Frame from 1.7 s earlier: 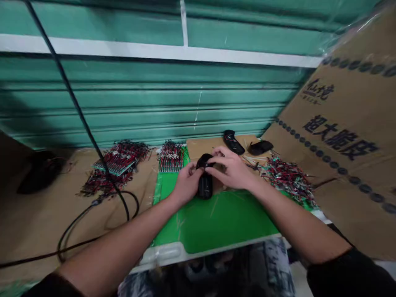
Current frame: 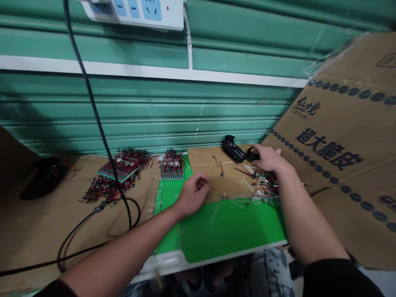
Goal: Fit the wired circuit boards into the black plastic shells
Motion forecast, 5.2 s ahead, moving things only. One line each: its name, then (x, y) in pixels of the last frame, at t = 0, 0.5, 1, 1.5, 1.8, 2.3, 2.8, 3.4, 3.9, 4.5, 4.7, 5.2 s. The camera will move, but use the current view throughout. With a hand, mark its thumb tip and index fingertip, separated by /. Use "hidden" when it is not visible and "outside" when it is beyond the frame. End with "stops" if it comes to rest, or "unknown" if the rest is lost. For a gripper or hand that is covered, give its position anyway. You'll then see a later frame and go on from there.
black plastic shell: (253, 154) (237, 150) (194, 172) (190, 171) (186, 169) (186, 169) (185, 168) (187, 170) (186, 171) (184, 170) (185, 171) (188, 171)
small wired circuit board: (219, 167) (219, 167) (217, 166) (209, 169) (203, 175) (204, 172) (204, 170) (211, 164) (203, 174) (203, 171) stops
left hand: (211, 184)/(210, 183) (217, 186)/(208, 174) (205, 173)/(200, 174) (207, 171)/(200, 174) (204, 169)/(199, 171) (204, 169)/(198, 170) (204, 170)/(198, 171) (204, 171)/(196, 173) (205, 170)/(196, 173) (203, 169)/(196, 172) (205, 170)/(199, 173) (206, 171)/(200, 173)
right hand: (254, 162)/(249, 151) (227, 155)/(244, 145) (218, 165)/(225, 170) (211, 170)/(214, 173) (203, 178)/(208, 177) (205, 176)/(206, 175) (206, 174)/(207, 172) (212, 163)/(213, 162) (204, 177)/(202, 176) (204, 174)/(208, 171) (205, 172)/(210, 169) (206, 175)/(206, 168)

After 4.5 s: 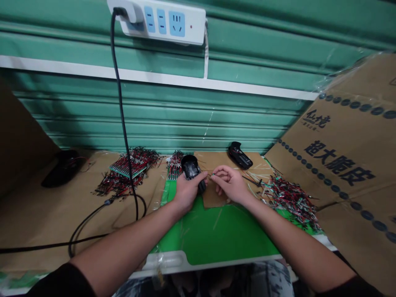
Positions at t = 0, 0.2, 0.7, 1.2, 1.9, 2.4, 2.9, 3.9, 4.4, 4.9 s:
black plastic shell: (192, 172) (194, 172) (196, 172) (203, 178) (205, 179) (204, 180) (207, 179) (200, 177) (211, 187) (212, 189)
small wired circuit board: (210, 174) (212, 171) (211, 173) (213, 176) (211, 176) (210, 175) (215, 181) (220, 172) stops
left hand: (210, 172)/(203, 174) (212, 173)/(205, 176) (213, 174)/(206, 176) (210, 173)/(207, 175) (211, 174)/(209, 175) (211, 174)/(208, 176) (213, 176)/(209, 173) (207, 171)/(205, 174) (220, 182)/(216, 175) (218, 179)/(216, 181)
right hand: (211, 177)/(214, 175) (212, 175)/(217, 173) (212, 178)/(213, 172) (212, 177)/(209, 173) (212, 178)/(208, 174) (210, 179)/(208, 176) (209, 179)/(212, 180) (219, 175)/(220, 174) (216, 172)/(218, 173) (216, 171)/(217, 171)

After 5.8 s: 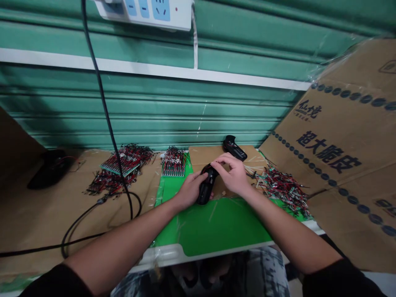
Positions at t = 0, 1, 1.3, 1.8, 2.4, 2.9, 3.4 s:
black plastic shell: (231, 144) (231, 144) (231, 144) (231, 144) (237, 138) (227, 139) (224, 143)
black plastic shell: (207, 183) (205, 180) (205, 177) (232, 145) (233, 146) (224, 149) (219, 155)
left hand: (211, 174)/(210, 178) (209, 172)/(207, 174) (208, 170)/(208, 168) (213, 175)/(212, 178) (215, 177)/(211, 179) (218, 171)/(209, 167) (223, 164)/(213, 155)
right hand: (213, 162)/(213, 166) (209, 179)/(206, 172) (203, 184)/(204, 168) (228, 154)/(229, 137) (232, 155)/(239, 140) (226, 157)/(227, 143) (222, 159)/(224, 147)

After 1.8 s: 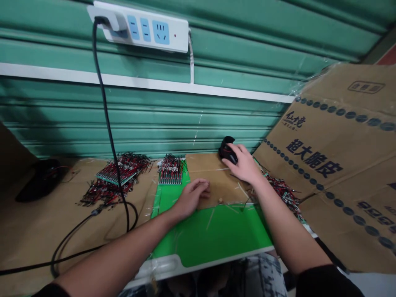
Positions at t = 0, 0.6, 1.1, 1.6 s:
black plastic shell: (229, 152) (234, 152) (231, 153) (235, 159)
black plastic shell: (228, 142) (232, 146) (222, 147) (220, 151)
black plastic shell: (228, 153) (228, 153) (220, 156) (215, 163)
left hand: (210, 183)/(209, 185) (212, 184)/(208, 187) (214, 179)/(206, 175) (219, 171)/(209, 163)
right hand: (223, 161)/(225, 145) (227, 162)/(234, 148) (222, 164)/(223, 150) (218, 167)/(220, 154)

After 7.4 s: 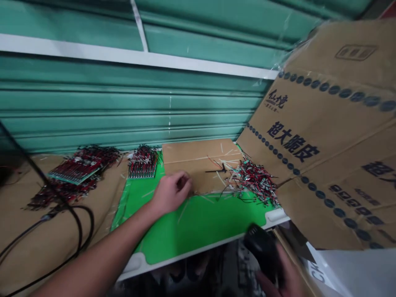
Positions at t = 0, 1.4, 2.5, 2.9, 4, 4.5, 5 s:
black plastic shell: hidden (176, 166) (161, 170) stops
panel of wired circuit boards: (142, 163) (141, 163) (160, 160) (158, 161) (142, 161) (140, 161) (128, 159)
left hand: (190, 181)/(189, 185) (151, 168)/(134, 162) (166, 168)/(160, 156) (170, 171)/(170, 166) (162, 165)/(158, 163) (164, 166)/(160, 163) (154, 162)/(149, 161)

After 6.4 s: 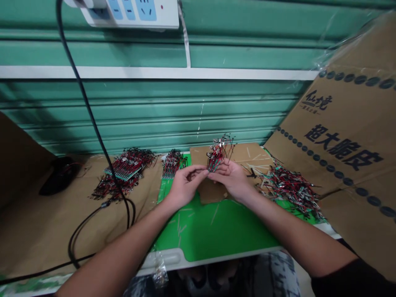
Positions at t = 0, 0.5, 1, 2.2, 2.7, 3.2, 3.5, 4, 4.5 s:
small wired circuit board: hidden hidden hidden (197, 174) (190, 165) hidden hidden hidden hidden
left hand: (209, 171)/(208, 169) (209, 172)/(206, 171) (213, 176)/(205, 178) (201, 165)/(196, 169) (194, 160)/(190, 165) (204, 176)/(201, 169) (210, 174)/(208, 174) (210, 173)/(205, 179) (201, 166)/(200, 167)
right hand: (208, 175)/(216, 166) (209, 169)/(214, 171) (208, 171)/(216, 173) (211, 170)/(212, 168) (213, 168)/(215, 165) (211, 167)/(212, 166) (209, 170)/(211, 172) (207, 174)/(208, 174) (212, 170)/(212, 167)

